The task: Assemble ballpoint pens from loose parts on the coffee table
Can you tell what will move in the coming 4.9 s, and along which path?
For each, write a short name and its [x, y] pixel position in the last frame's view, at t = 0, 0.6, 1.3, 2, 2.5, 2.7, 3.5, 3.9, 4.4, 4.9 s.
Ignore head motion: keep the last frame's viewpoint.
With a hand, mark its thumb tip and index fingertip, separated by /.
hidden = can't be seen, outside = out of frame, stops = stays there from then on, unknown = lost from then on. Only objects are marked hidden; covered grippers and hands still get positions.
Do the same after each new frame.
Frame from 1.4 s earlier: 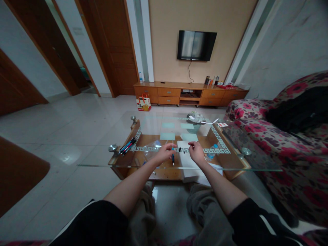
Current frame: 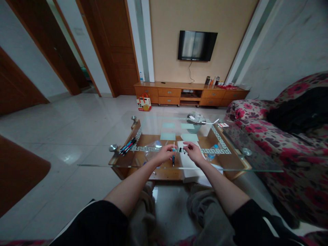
left hand: [177, 154]/[178, 149] [178, 160]/[182, 155] stops

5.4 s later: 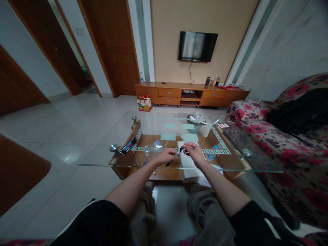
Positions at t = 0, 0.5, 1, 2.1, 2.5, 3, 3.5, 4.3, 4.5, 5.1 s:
blue and black pen barrel: [172, 159] [173, 158] [173, 155] [174, 155] [174, 155] [174, 154] [173, 154] [173, 155] [173, 154] [170, 149]
black pen end piece: [183, 148] [181, 150] [179, 151] [179, 155] [179, 155] [180, 154] [178, 153] [178, 154] [177, 154] hidden
left hand: [177, 159]/[180, 156] [178, 159]/[178, 156] [178, 158]/[179, 156] [179, 158]/[177, 156] [179, 158]/[177, 156] [179, 157]/[177, 156] [177, 156]/[178, 154] [177, 157]/[175, 158] [177, 156]/[176, 157] [172, 151]/[170, 154]
right hand: [184, 145]/[185, 145] [181, 149]/[182, 148] [181, 151]/[181, 150] [180, 151]/[183, 158] [179, 151]/[183, 159] [181, 150]/[183, 159] [180, 152]/[181, 154] [179, 152]/[181, 158] [179, 153]/[181, 156] [184, 152]/[184, 146]

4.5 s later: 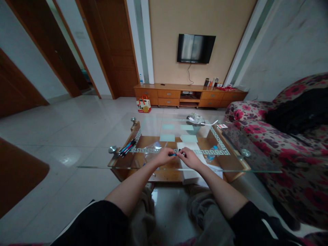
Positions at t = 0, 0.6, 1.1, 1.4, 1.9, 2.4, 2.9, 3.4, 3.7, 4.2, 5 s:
left hand: [176, 157]/[175, 158] [171, 152]/[170, 155] [169, 152]/[168, 154] [171, 152]/[169, 155] [172, 153]/[170, 155] [174, 155]/[172, 156] [173, 154]/[173, 155] [174, 155]/[174, 156] [172, 154]/[175, 154] [173, 155]/[178, 151] [176, 156]/[177, 151]
right hand: [178, 153]/[180, 157] [184, 153]/[184, 147] [181, 157]/[179, 151] [184, 150]/[183, 148] [184, 146]/[186, 145] [184, 148]/[185, 147] [183, 149]/[183, 148] [181, 151]/[181, 150] [181, 152]/[180, 151] [182, 153]/[180, 150] [181, 155]/[178, 152]

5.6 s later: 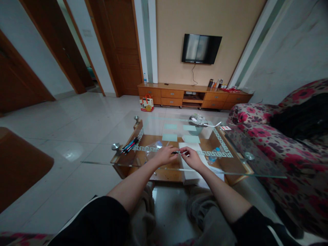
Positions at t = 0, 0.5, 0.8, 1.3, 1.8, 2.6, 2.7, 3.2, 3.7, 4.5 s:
left hand: [177, 155]/[180, 150] [177, 154]/[180, 151] [177, 154]/[178, 153] [176, 154]/[177, 153] [176, 155]/[180, 150] [176, 154]/[178, 153] [176, 154]/[178, 153] [176, 155]/[177, 154] [176, 155]/[178, 154] [177, 156]/[177, 157]

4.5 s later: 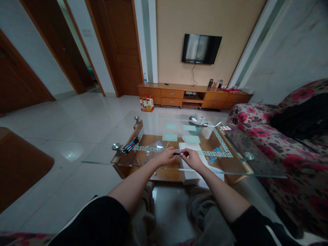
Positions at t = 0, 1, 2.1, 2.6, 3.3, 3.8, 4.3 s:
right hand: [182, 155]/[181, 154] [181, 153]/[182, 159] [180, 154]/[181, 158] [181, 153]/[182, 161] [180, 154]/[182, 156] stops

